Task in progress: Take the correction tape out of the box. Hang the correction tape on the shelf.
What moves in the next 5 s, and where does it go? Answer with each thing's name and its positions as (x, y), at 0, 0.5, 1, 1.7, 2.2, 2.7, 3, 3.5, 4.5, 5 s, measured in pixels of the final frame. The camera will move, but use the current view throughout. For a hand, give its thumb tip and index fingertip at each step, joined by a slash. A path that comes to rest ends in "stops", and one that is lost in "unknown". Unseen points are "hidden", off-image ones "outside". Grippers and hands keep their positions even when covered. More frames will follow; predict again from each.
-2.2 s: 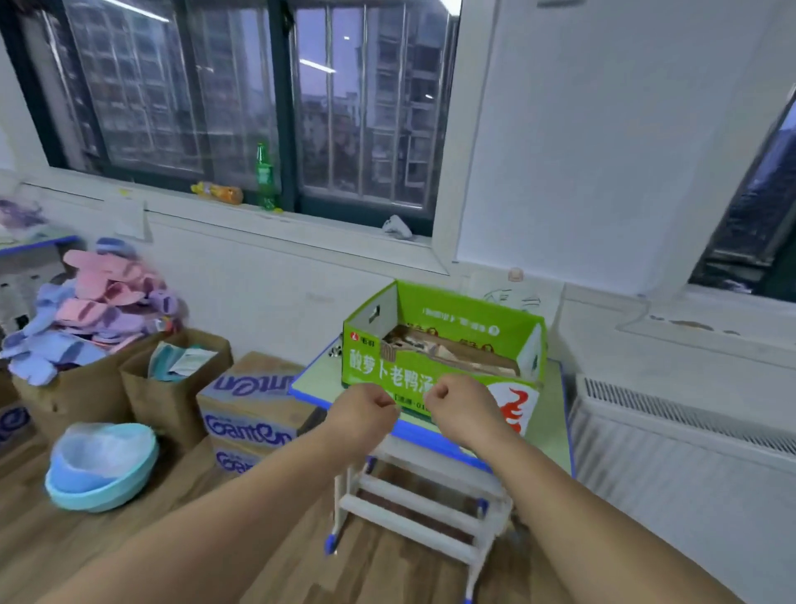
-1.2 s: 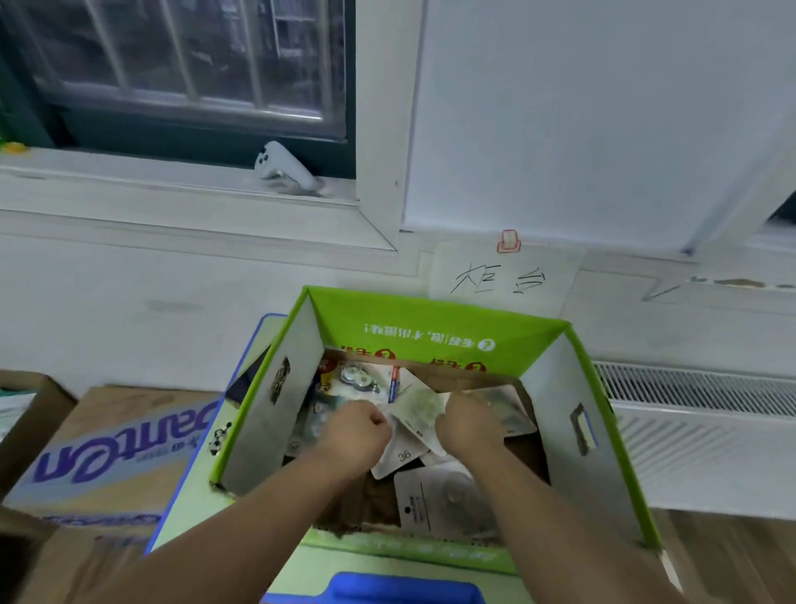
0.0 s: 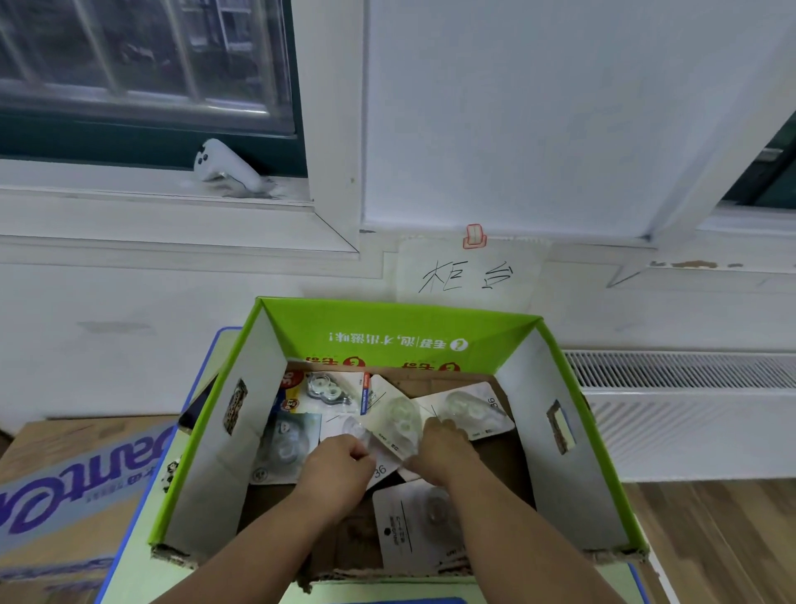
white correction tape pack: (396, 425) (397, 424) (392, 433) (379, 442) (390, 440) (383, 439) (376, 432) (391, 383) hidden hidden
white correction tape pack: (469, 412) (469, 412) (469, 412) (469, 412) (469, 412) (460, 399) (446, 415) (445, 415) hidden hidden
left hand: (368, 452)/(376, 463) (368, 453)/(375, 463) (365, 458)/(375, 468) (353, 441)/(359, 455) (352, 441)/(359, 452) (339, 438)/(349, 455) (335, 434)/(340, 454) (362, 390)/(362, 404) outside unknown
right hand: (403, 459)/(430, 427) (398, 465)/(426, 438) (408, 458)/(425, 448) (406, 450)/(414, 467) (455, 407)/(459, 415) (467, 424)/(446, 397) (460, 422)/(450, 420) (488, 395)/(474, 391) unknown

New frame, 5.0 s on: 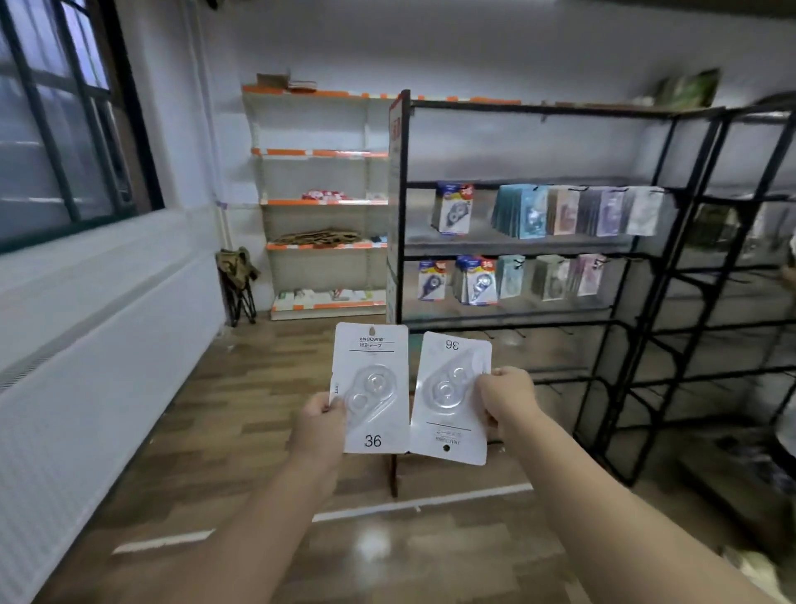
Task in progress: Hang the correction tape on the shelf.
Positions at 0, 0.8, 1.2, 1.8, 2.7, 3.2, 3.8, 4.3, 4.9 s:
white correction tape pack: (371, 389) (585, 291) (654, 277) (692, 242) (660, 225) (662, 223) (665, 221) (672, 222) (682, 206)
white correction tape pack: (450, 397) (641, 335) (700, 315) (698, 275) (667, 238) (671, 216) (674, 214) (684, 220) (692, 225)
left hand: (337, 399)/(352, 408) (549, 315)/(557, 321) (614, 302)/(620, 310) (641, 264)/(646, 266) (621, 248)/(628, 248) (621, 246)/(628, 247) (624, 243)/(632, 244) (632, 244)/(638, 245) (643, 226)/(649, 230)
right hand: (487, 389)/(487, 384) (672, 334)/(675, 331) (729, 308)/(724, 311) (717, 267)/(719, 269) (681, 229)/(679, 231) (685, 203)/(687, 208) (690, 205)/(690, 210) (697, 215)/(700, 219) (700, 229)/(701, 230)

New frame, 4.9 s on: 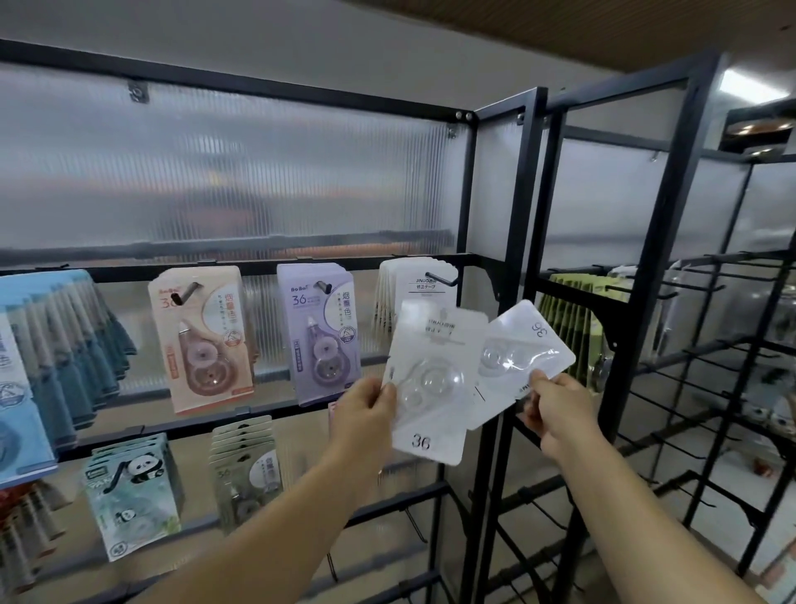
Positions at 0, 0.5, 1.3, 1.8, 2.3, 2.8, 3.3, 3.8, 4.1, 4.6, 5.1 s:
white correction tape pack: (432, 381) (460, 339) (424, 325) (424, 325) (424, 325) (424, 325) hidden hidden hidden hidden hidden
white correction tape pack: (514, 361) (527, 367) (504, 412) (446, 465) (452, 466) (466, 374) (460, 342) (451, 338) (441, 328) (450, 327) hidden
left hand: (391, 385)/(405, 395) (419, 344)/(432, 355) (439, 451)/(434, 450) (399, 438)/(396, 457) (409, 447)/(402, 418) (430, 407)/(429, 424) (435, 369)/(419, 390) (428, 370)/(424, 391) (397, 374)/(403, 386) (345, 422)/(355, 430) outside
right hand: (532, 372)/(534, 382) (549, 373)/(552, 383) (536, 403)/(531, 409) (493, 425)/(513, 384) (472, 440)/(462, 450) (493, 357)/(480, 365) (485, 315)/(487, 332) (470, 313)/(471, 326) (464, 304)/(470, 321) (361, 427)/(377, 439) outside

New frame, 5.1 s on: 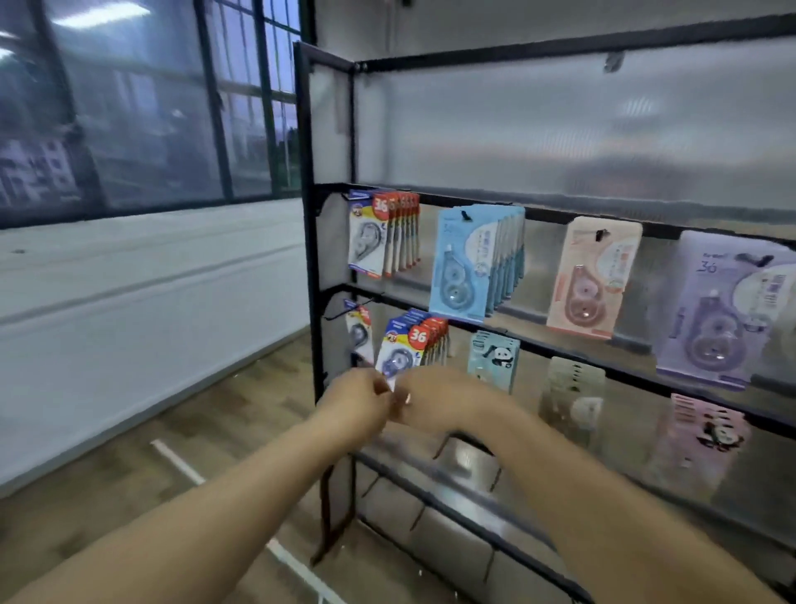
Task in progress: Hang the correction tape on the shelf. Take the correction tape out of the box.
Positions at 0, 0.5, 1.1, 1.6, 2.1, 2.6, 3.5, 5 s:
left hand: (393, 395)/(394, 409) outside outside outside outside outside outside outside
right hand: (389, 406)/(408, 413) outside outside outside outside outside outside outside

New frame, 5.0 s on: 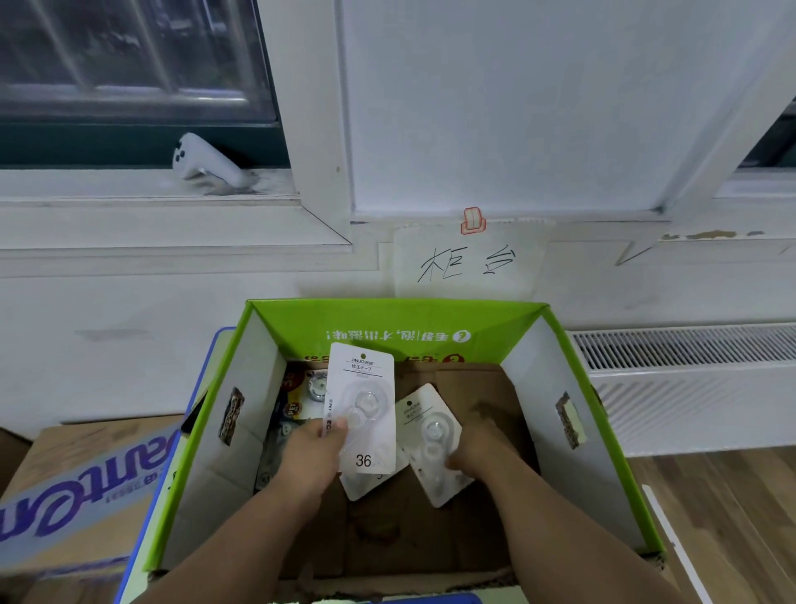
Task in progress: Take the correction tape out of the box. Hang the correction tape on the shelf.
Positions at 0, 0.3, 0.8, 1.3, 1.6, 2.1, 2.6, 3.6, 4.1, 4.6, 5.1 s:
white correction tape pack: (361, 408) (357, 407) (359, 405) (357, 403) (354, 405) (386, 365) (509, 366) hidden hidden hidden hidden
white correction tape pack: (434, 443) (430, 455) (420, 465) (395, 503) (395, 495) (474, 368) (648, 416) hidden hidden hidden hidden
left hand: (342, 416)/(352, 430) (337, 416)/(348, 429) (341, 416)/(348, 434) (339, 412)/(344, 433) (335, 415)/(344, 430) (364, 379)/(377, 391) (471, 369)/(484, 381) unknown
right hand: (449, 461)/(468, 417) (443, 456)/(451, 441) (418, 466)/(430, 454) (395, 485)/(401, 473) (399, 483)/(408, 470) (503, 355)/(503, 356) (744, 461)/(734, 457) unknown

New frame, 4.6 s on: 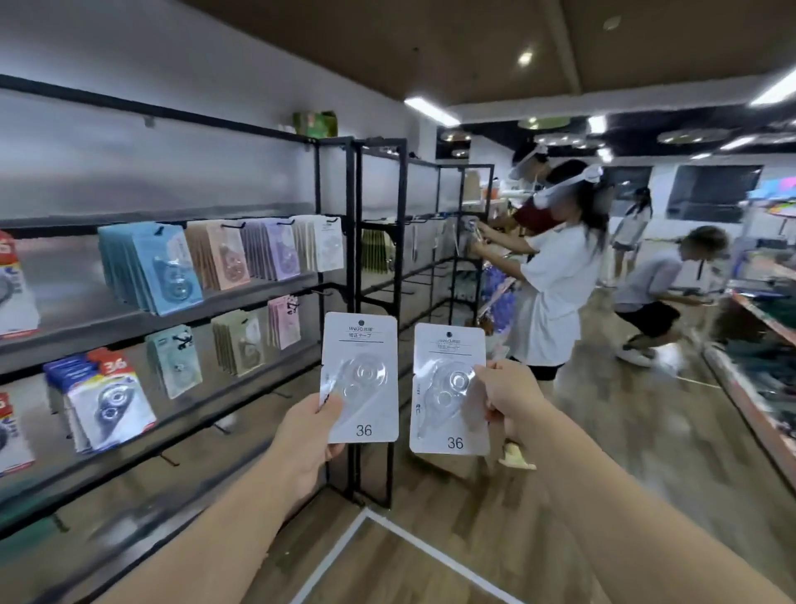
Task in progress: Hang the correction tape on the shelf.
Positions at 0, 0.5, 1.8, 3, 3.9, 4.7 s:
white correction tape pack: (359, 377) (390, 316) (317, 311) hidden (322, 293) hidden
white correction tape pack: (449, 389) (447, 295) (350, 299) (345, 289) (347, 299) (337, 287)
left hand: (341, 393)/(355, 399) (390, 315)/(397, 320) (317, 303)/(320, 305) (332, 304)/(336, 306) (326, 312)/(329, 315) (319, 313)/(322, 316)
right hand: (477, 370)/(485, 379) (457, 292)/(461, 295) (350, 299)/(349, 302) (340, 298)/(341, 302) (345, 303)/(346, 309) (330, 332)/(341, 330)

